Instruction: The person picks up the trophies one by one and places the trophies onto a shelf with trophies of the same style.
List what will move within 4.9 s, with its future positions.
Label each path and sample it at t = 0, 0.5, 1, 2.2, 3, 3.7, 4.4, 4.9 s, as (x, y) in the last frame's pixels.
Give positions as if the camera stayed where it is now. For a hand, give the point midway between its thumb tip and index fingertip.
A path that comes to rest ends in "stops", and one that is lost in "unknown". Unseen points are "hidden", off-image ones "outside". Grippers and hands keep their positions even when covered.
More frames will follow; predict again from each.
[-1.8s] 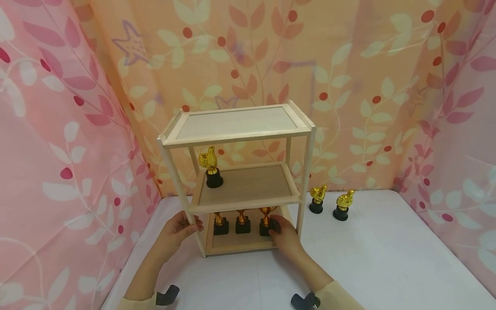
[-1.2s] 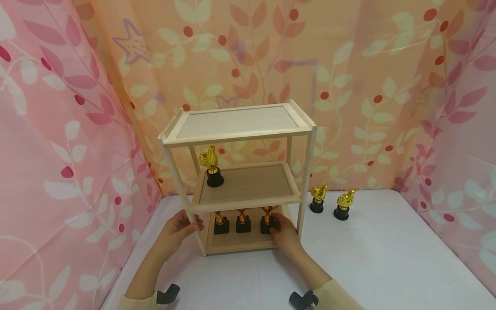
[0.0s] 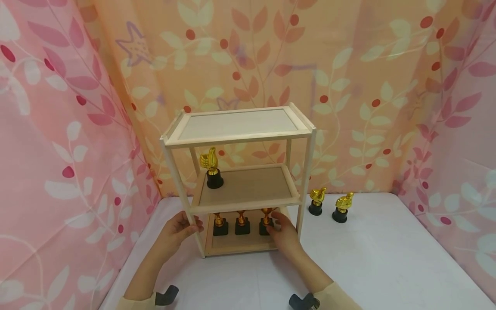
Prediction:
right hand: (268, 221) (269, 225) (265, 237) (336, 192) (366, 184) (360, 198) (348, 211) (344, 212)

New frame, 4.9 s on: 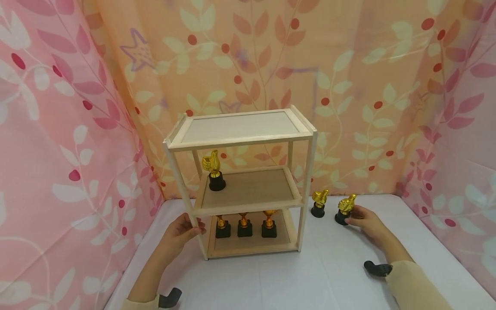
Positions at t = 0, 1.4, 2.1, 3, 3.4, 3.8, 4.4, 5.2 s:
gold thumbs-up trophy with round black base: (345, 210) (352, 196) (353, 185) (349, 186) (339, 190) (318, 198) (289, 199) (260, 182)
right hand: (346, 214) (351, 201) (352, 191) (347, 195) (339, 201) (320, 207) (293, 209) (261, 190)

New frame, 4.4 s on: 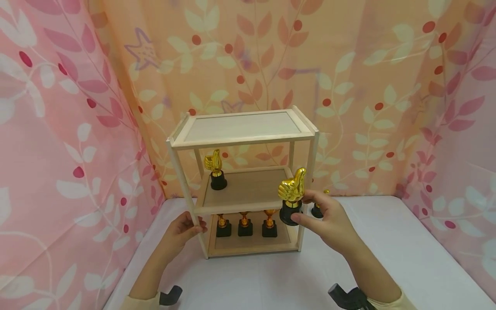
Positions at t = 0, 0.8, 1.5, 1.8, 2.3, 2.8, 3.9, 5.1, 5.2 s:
gold thumbs-up trophy with round black base: (291, 198) (263, 181) (252, 171) (247, 170) (243, 169) (240, 168) stops
right hand: (294, 208) (263, 190) (253, 179) (247, 177) (243, 176) (241, 174) (238, 173) (249, 170) (250, 172)

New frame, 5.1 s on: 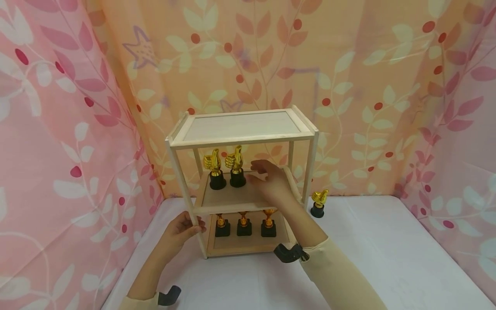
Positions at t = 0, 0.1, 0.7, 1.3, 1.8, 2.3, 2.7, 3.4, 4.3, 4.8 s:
right hand: (248, 170) (249, 172) (260, 187) (288, 203) (318, 192) (335, 178) (336, 183) (329, 198) (321, 207) (320, 206)

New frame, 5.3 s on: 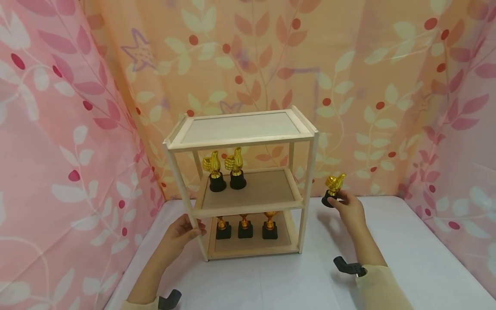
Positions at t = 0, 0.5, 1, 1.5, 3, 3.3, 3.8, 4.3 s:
gold thumbs-up trophy with round black base: (332, 189) (339, 179) (345, 173) (346, 172) (305, 188) (290, 189) (271, 185) (264, 172)
right hand: (332, 194) (340, 184) (346, 178) (346, 178) (307, 198) (293, 198) (274, 193) (269, 180)

